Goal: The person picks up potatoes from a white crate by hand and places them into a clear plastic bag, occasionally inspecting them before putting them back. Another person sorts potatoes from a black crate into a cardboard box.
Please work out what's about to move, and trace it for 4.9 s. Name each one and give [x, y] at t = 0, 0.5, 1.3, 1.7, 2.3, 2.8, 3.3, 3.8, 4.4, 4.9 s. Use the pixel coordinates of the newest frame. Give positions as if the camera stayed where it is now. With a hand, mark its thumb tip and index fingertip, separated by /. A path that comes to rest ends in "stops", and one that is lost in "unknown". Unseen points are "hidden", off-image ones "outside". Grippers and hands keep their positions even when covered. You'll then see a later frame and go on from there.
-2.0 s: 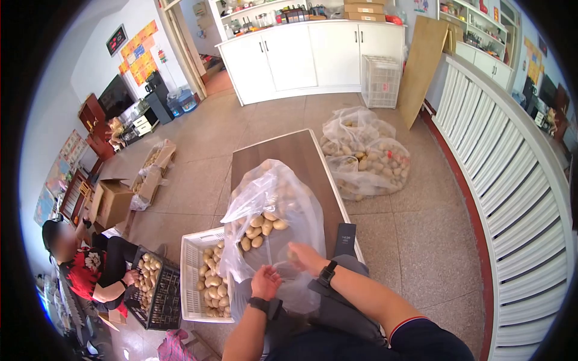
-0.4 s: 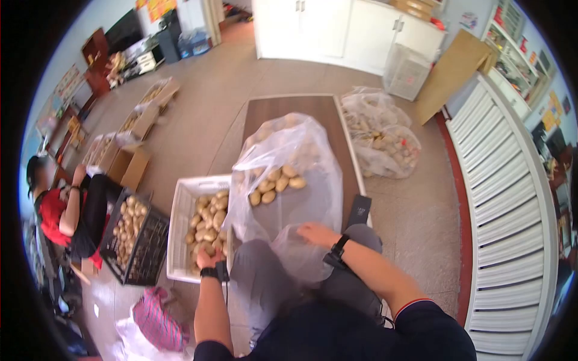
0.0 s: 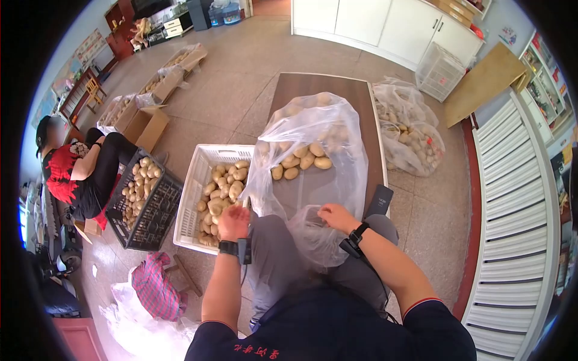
yellow potato: [322, 162] [322, 162] [323, 168] [323, 171] [326, 188] [328, 204] [315, 217] [271, 194] [227, 204] hidden
yellow potato: [307, 161] [307, 161] [304, 165] [303, 182] stops
left hand: [230, 206]/[235, 205] [292, 193]/[298, 194] [297, 193]/[302, 196] [296, 196]/[301, 198] [299, 200]/[301, 200] [299, 202]/[301, 203] [305, 208]/[309, 210] [258, 196]/[266, 193] [227, 205]/[228, 207] [277, 191]/[285, 189]
right hand: [319, 212]/[320, 215] [321, 183]/[325, 172] [307, 167]/[310, 151] [314, 186]/[316, 173] [327, 208]/[330, 197] [322, 214]/[322, 202] [314, 212]/[318, 221] [321, 210]/[318, 223] [312, 219]/[313, 225] [315, 205]/[315, 199]

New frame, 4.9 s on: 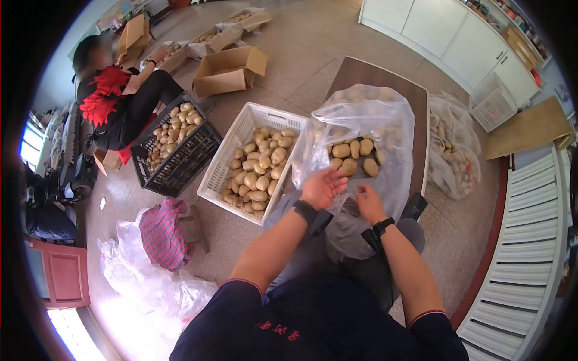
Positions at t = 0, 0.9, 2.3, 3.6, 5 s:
yellow potato: [348, 167] [344, 173] [344, 189] hidden hidden
yellow potato: [370, 167] [370, 167] [370, 167] [370, 167] [358, 185]
left hand: [327, 170]/[334, 170] [312, 159]/[318, 159] [343, 177]/[346, 179] [267, 167]/[271, 166] [324, 167]/[331, 169]
right hand: [357, 194]/[358, 188] [350, 182]/[347, 167] [353, 176]/[346, 192] [361, 193]/[356, 199] [359, 194]/[361, 180]

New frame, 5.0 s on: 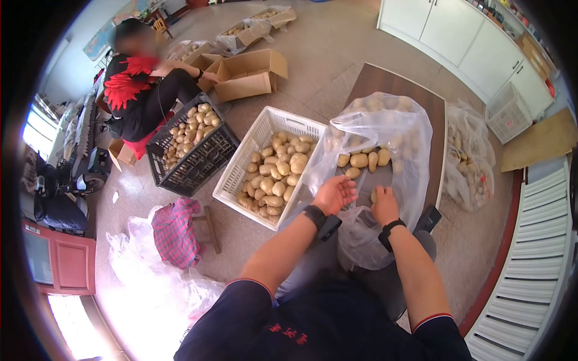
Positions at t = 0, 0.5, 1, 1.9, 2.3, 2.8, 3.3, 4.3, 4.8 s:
yellow potato: [375, 195] [379, 201] [385, 201] [350, 190] [354, 191] hidden hidden [352, 191] [348, 191]
right hand: [376, 205]/[378, 190] [379, 206]/[381, 193] [380, 202]/[383, 195] [389, 314]/[390, 310] [391, 343]/[389, 341] unknown

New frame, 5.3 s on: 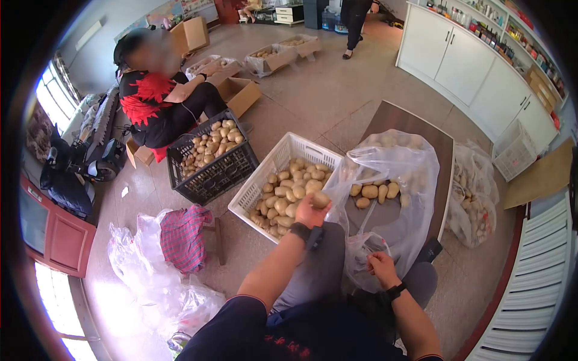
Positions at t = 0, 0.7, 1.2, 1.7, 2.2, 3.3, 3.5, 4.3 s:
clear plastic bag of potatoes: [385, 201] [383, 203] [384, 202] [382, 204] [382, 205] [385, 202] [386, 205] [378, 215]
left hand: [312, 194]/[319, 194] [299, 198]/[305, 201] [340, 199]/[347, 201] stops
right hand: [370, 256]/[368, 259] [374, 240]/[375, 237] [399, 230]/[409, 220] [370, 232]/[376, 236] [362, 233]/[367, 236] [369, 229]/[372, 228] [367, 232]/[370, 232] [359, 251]/[361, 252]

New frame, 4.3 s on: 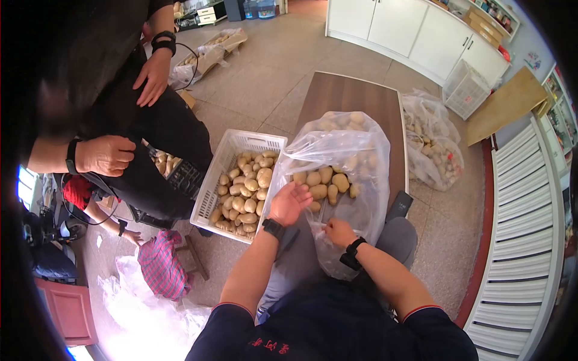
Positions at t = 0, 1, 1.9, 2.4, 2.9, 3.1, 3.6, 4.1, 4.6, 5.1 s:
clear plastic bag of potatoes: [336, 186] [337, 178] [343, 175] [340, 176] [340, 177] [341, 178] [339, 181] [340, 181] [337, 180] [336, 177]
left hand: [293, 184]/[300, 184] [293, 178]/[302, 176] [282, 164]/[284, 161] [289, 175]/[294, 172] [278, 178]/[278, 178] [280, 180]/[279, 184] [281, 183]/[281, 187] [283, 194]/[281, 195] [261, 181]/[259, 181] [302, 189]/[303, 184]
right hand: [326, 227]/[329, 228] [362, 146]/[373, 133] [372, 162]/[383, 151] [354, 136]/[357, 122] [341, 172]/[341, 150] [338, 185]/[338, 165] [342, 194]/[344, 178] [353, 173]/[355, 167] [360, 169]/[363, 157] [317, 208]/[312, 197]

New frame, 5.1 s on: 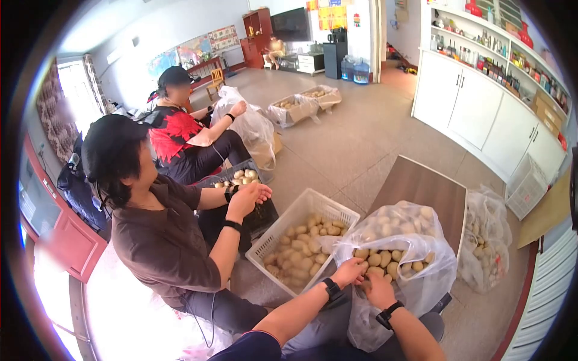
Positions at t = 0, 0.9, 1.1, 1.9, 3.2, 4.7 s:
right hand: [370, 286]/[369, 275] [360, 288]/[358, 276] [359, 288]/[357, 275] [359, 290]/[357, 279] [376, 288]/[376, 289] [375, 277]/[373, 282]

